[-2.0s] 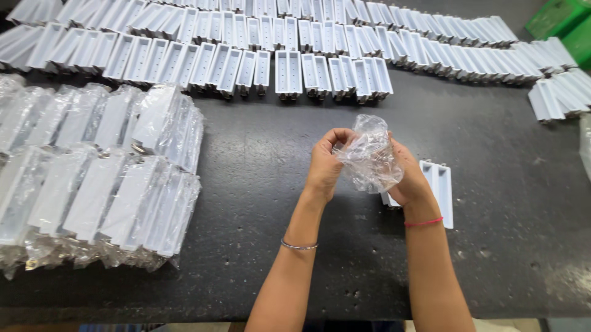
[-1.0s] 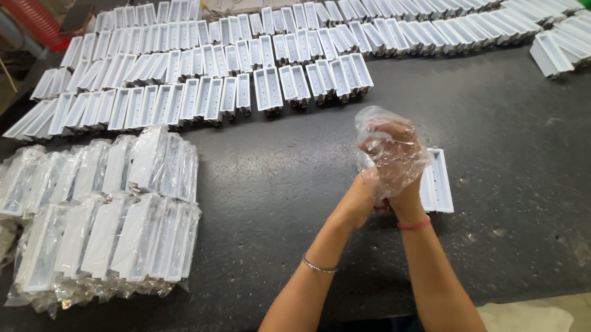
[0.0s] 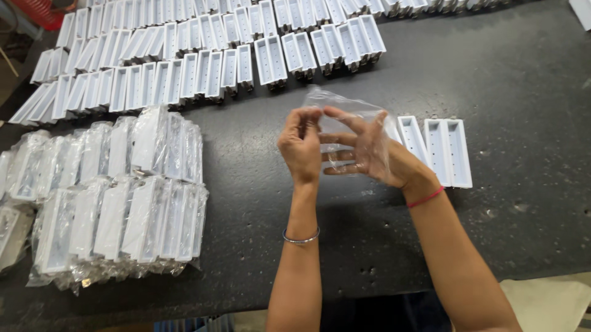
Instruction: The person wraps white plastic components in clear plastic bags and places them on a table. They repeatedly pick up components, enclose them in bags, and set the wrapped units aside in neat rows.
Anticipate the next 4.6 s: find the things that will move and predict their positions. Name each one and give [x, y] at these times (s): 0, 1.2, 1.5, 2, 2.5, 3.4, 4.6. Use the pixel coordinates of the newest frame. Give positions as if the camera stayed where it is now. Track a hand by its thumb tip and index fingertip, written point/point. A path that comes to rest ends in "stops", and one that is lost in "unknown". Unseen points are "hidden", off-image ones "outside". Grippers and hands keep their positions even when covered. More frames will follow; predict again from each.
clear plastic bag: [351, 131] [313, 133] [313, 129] [313, 139] [300, 133] [270, 120] [326, 127]
white plastic component: [392, 132] [392, 132] [392, 132] [392, 132] [392, 132] [344, 145] [322, 125]
left hand: [316, 114]/[319, 113] [265, 113]/[273, 113] [265, 111]/[279, 116] [271, 120]/[272, 123] [328, 138]/[321, 121] [276, 127]/[272, 113] [365, 133]/[366, 121]
right hand: [385, 113]/[330, 108] [362, 123]/[365, 108] [349, 132]/[349, 120] [338, 159]/[344, 99] [333, 162]/[336, 118] [354, 155]/[352, 128] [352, 150]/[351, 144]

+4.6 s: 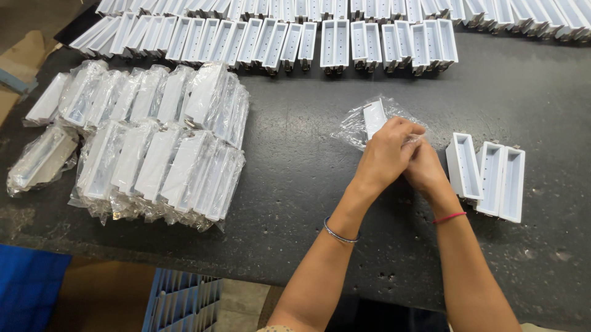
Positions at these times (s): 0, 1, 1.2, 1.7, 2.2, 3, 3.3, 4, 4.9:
clear plastic bag: [374, 124] [362, 168] [361, 187] [373, 177] [370, 142] [363, 176] [368, 168] [382, 136] [379, 133]
white plastic component: [376, 122] [363, 171] [362, 186] [372, 178] [378, 153] [391, 183] [397, 177] [398, 154] [393, 152]
left hand: [417, 140]/[421, 129] [370, 154]/[356, 117] [375, 170]/[363, 147] [382, 154]/[375, 147] [359, 110]/[349, 106] [357, 132]/[362, 123] [316, 107]/[313, 98] [370, 126]/[366, 121] [380, 128]/[374, 124]
right hand: [391, 154]/[391, 149] [385, 172]/[373, 159] [388, 176]/[380, 159] [395, 142]/[407, 121] [393, 138]/[384, 135] [388, 152]/[376, 155] [398, 147]/[385, 147] [407, 134]/[399, 130] [406, 133]/[398, 128]

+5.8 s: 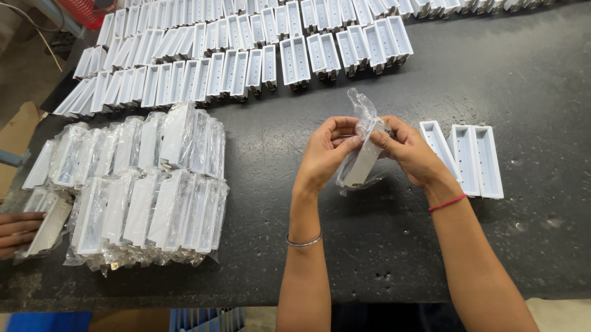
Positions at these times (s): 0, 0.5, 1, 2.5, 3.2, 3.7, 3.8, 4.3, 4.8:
clear plastic bag: [362, 146] [355, 150] [355, 137] [372, 137] [367, 143] [368, 141] [366, 140] [367, 135] [354, 134]
white plastic component: [362, 155] [354, 161] [350, 154] [361, 144] [365, 146] [366, 143] [364, 142] [364, 138] [352, 147]
left hand: [361, 139]/[357, 122] [367, 141]/[346, 111] [363, 134]/[343, 109] [370, 142]/[361, 122] [371, 148]/[360, 125] [381, 146]/[361, 123] [379, 145]/[360, 123] [379, 138]/[367, 126] [350, 133]/[347, 122]
right hand: [374, 134]/[367, 127] [371, 144]/[363, 132] [388, 116]/[393, 109] [388, 121]/[393, 110] [384, 138]/[375, 124] [380, 129]/[381, 119] [378, 128]/[383, 117] [378, 125]/[382, 123] [368, 134]/[365, 118]

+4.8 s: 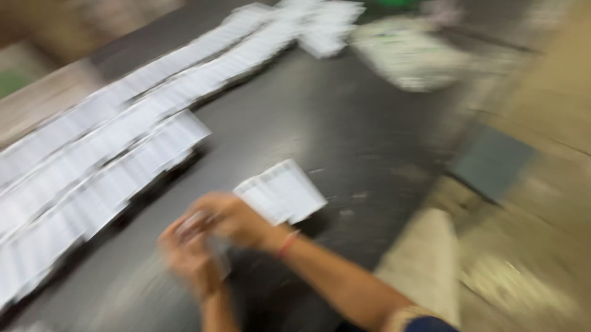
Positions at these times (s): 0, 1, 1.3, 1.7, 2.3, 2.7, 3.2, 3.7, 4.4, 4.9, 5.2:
clear plastic bag: [199, 231] [204, 224] [211, 227] [207, 224] [201, 231] [203, 241] [219, 206] [7, 275] outside hidden hidden
white plastic component: [205, 242] [201, 229] [209, 230] [204, 229] [200, 233] [203, 241] [219, 208] [7, 275] outside hidden hidden
left hand: [195, 232]/[189, 222] [209, 219]/[199, 212] [219, 219]/[207, 212] [202, 227]/[193, 214] [206, 224]/[191, 223] [197, 212]/[188, 209] [234, 214]/[203, 192] [22, 291]/outside outside [49, 303]/outside [222, 250]/[179, 240]
right hand: [209, 224]/[196, 213] [222, 208]/[212, 206] [228, 215]/[223, 208] [221, 214]/[207, 204] [213, 219]/[201, 214] [217, 217]/[206, 209] [227, 196]/[221, 185] [210, 217]/[202, 212] [216, 223]/[212, 220] [213, 256]/[205, 244] [266, 240]/[261, 222]

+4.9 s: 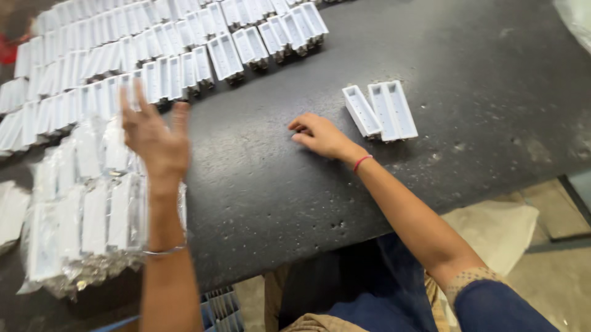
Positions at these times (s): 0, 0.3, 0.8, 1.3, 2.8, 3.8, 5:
left hand: [187, 108]/[140, 89] [306, 134]/[276, 111] [310, 150]/[292, 128] [319, 164]/[309, 141] [322, 164]/[313, 141] [312, 167]/[307, 150] [309, 165]/[304, 150]
right hand: [294, 138]/[291, 127] [346, 140]/[349, 123] [474, 159]/[476, 153] [449, 237]/[452, 234] [490, 261]/[498, 237] [417, 248]/[411, 241] [438, 252]/[447, 241]

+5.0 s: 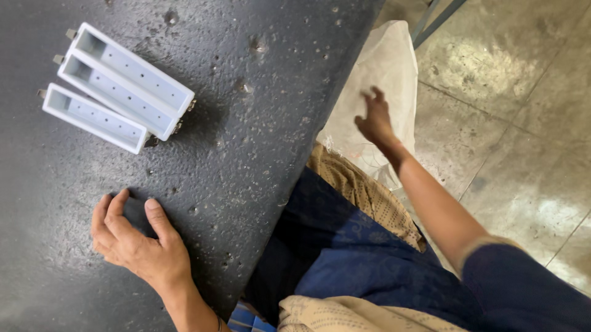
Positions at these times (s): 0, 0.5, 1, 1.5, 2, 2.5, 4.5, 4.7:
large white sack: [374, 97] [374, 97] [374, 97] [374, 97] [374, 97] [395, 102] [433, 53] [427, 71]
left hand: [152, 206]/[128, 199] [151, 206]/[125, 201] [151, 200]/[122, 197] [146, 197]/[120, 196] [145, 198]/[118, 197] [146, 192]/[116, 195] [367, 108]/[355, 76] [338, 117]/[348, 107]
right hand: [357, 119]/[358, 99] [362, 91]/[360, 84] [359, 70]/[367, 67] [366, 85]/[375, 77] [376, 70]/[387, 66] [378, 90]/[382, 85] unknown

